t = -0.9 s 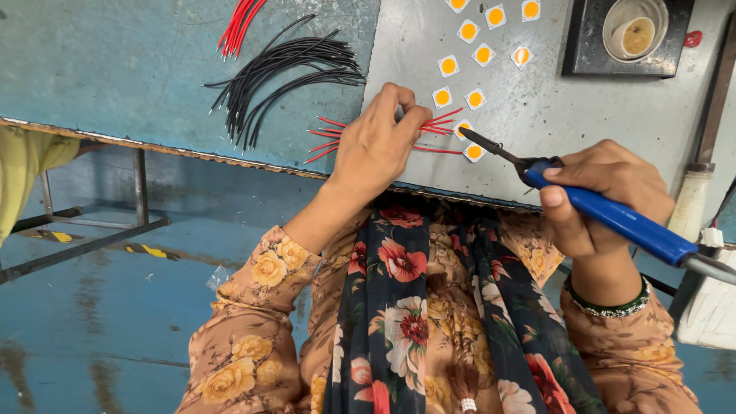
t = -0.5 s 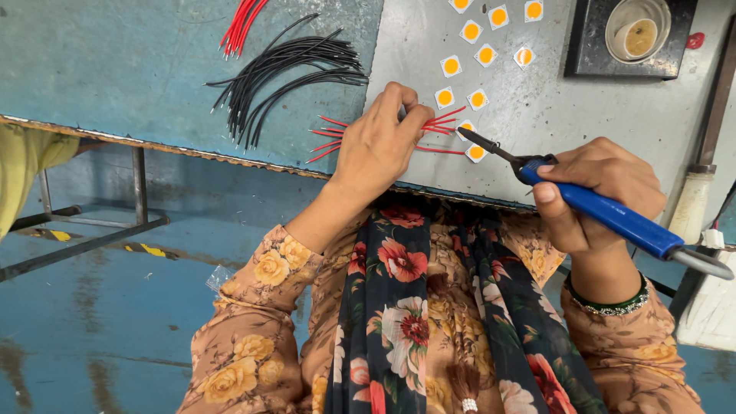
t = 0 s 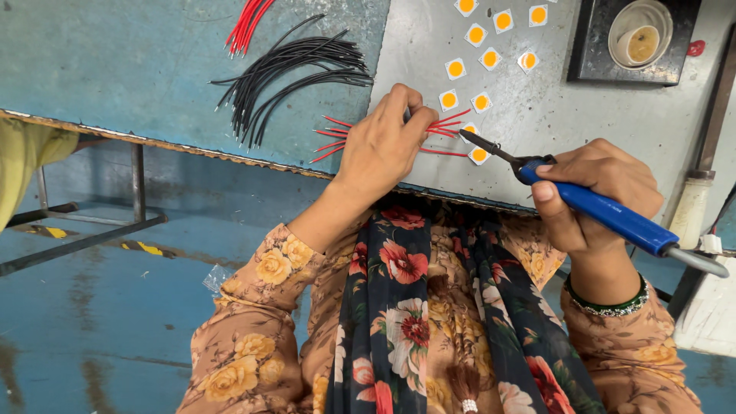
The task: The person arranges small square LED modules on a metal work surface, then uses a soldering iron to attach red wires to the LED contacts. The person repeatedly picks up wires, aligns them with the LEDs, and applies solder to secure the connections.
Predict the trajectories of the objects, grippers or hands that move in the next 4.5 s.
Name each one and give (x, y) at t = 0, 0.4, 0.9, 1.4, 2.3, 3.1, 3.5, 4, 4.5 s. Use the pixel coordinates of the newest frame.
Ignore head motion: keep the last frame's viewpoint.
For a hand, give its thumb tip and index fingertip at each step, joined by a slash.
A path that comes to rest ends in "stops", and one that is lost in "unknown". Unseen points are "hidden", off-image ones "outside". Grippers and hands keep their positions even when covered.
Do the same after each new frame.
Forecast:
blue soldering iron: (587, 202) (577, 208) (605, 206) (585, 203) (558, 203) (552, 208) (604, 204) (626, 191) (650, 191)
bunch of red wires: (394, 131) (393, 131) (392, 130) (392, 131) (392, 133) (392, 132) (392, 132) (393, 133) (373, 107)
left hand: (421, 127)/(429, 116) (425, 130)/(427, 116) (423, 130)/(426, 117) (421, 128)/(426, 118) (434, 134)/(436, 124) (434, 134)/(435, 124) (432, 135)/(436, 123) (436, 139)/(439, 124) (416, 101)/(434, 67)
right hand: (534, 176)/(559, 176) (518, 180)/(542, 181) (547, 173)/(572, 172) (530, 175)/(556, 177) (509, 170)/(530, 171) (504, 176)/(524, 177) (551, 177)/(577, 172) (582, 171)/(606, 167) (612, 171)/(629, 166)

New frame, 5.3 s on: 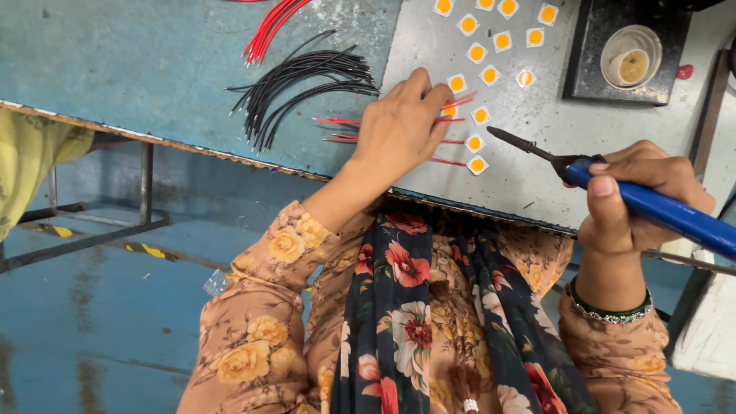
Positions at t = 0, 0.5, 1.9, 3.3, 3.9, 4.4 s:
blue soldering iron: (633, 197) (631, 198) (620, 192) (581, 187) (572, 184) (572, 183)
bunch of red wires: (394, 118) (379, 115) (374, 121) stops
square yellow-and-white LED module: (449, 110) (454, 131) stops
left hand: (451, 121)/(445, 96) (437, 106)/(429, 87) (426, 118)/(421, 103) (429, 124)/(426, 116) stops
right hand: (600, 174)/(616, 174) (597, 176)/(618, 175) (585, 172)/(608, 167) (535, 163)/(557, 162) (527, 160)/(552, 163) (527, 160)/(551, 163)

